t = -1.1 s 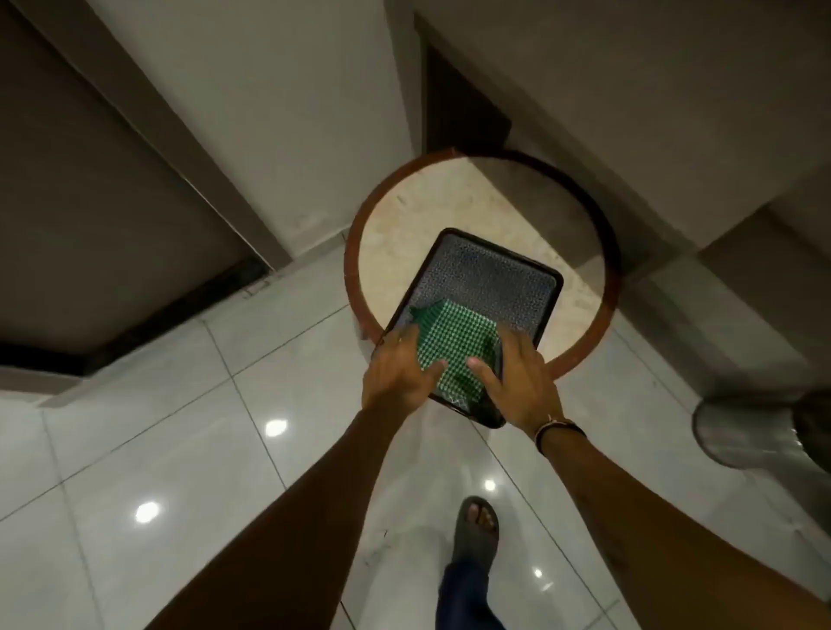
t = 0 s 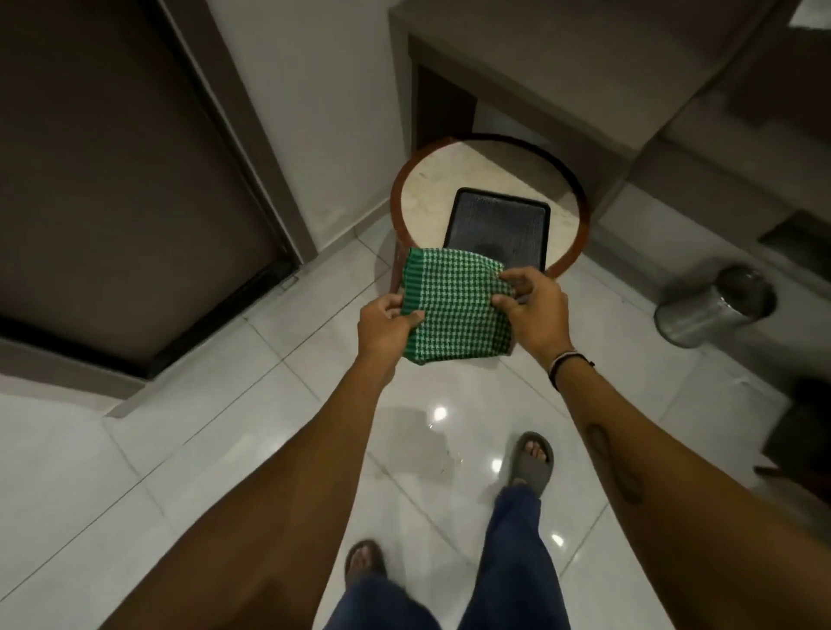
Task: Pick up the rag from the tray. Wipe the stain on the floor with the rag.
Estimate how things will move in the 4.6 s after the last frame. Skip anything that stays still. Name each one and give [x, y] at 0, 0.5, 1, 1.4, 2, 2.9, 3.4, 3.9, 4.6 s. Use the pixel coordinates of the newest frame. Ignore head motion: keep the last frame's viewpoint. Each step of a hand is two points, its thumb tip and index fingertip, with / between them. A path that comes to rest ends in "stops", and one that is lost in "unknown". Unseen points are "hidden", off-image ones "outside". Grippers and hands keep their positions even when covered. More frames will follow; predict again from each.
green checkered rag: [456, 305] [424, 526] [428, 603] [424, 541] [413, 531] [394, 480] [380, 466] [394, 435] [342, 446]
left hand: [419, 319]/[412, 304] [389, 540]/[387, 525] [401, 616]/[404, 597] [403, 548]/[400, 541] [378, 536]/[368, 512] [356, 514]/[342, 493] stops
right hand: [496, 300]/[502, 279] [466, 537]/[471, 519] [455, 609]/[459, 601] [447, 540]/[453, 528] [402, 541]/[408, 511] [382, 486]/[388, 461] [366, 473]/[371, 451] [381, 437]/[389, 418] [330, 453]/[328, 433]

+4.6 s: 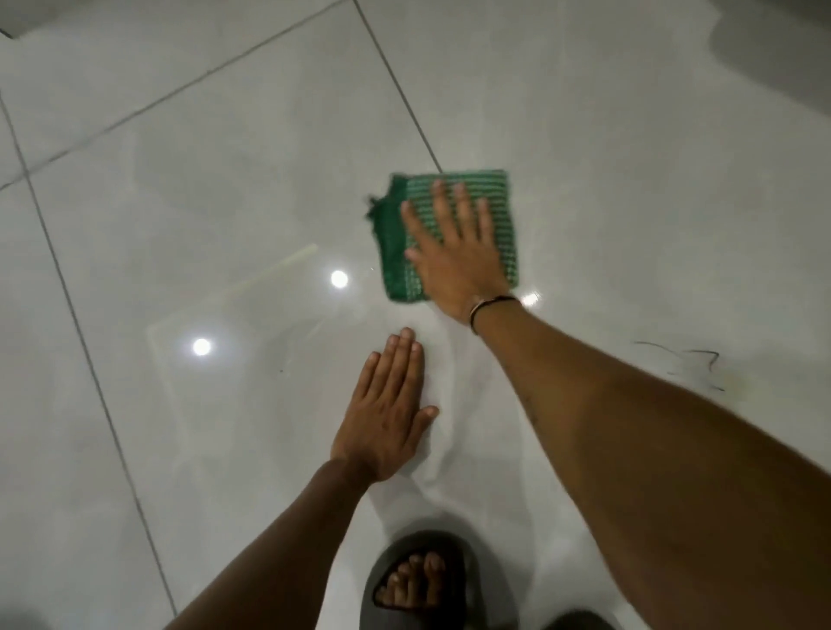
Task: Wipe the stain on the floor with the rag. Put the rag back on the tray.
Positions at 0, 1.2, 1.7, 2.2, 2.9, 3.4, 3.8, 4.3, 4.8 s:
green checkered rag: [445, 236] [754, 377] [774, 371] [796, 392] [606, 455] [606, 496] outside hidden hidden
left hand: [432, 404]/[416, 346] [572, 402]/[565, 339] [573, 402]/[566, 339] [576, 401]/[568, 337] [546, 389]/[530, 338] [563, 493]/[548, 485] outside unknown
right hand: [412, 243]/[418, 192] [711, 364]/[760, 332] [730, 351]/[783, 325] [756, 368]/[803, 347] [562, 462]/[592, 413] [655, 526]/[677, 484] outside unknown

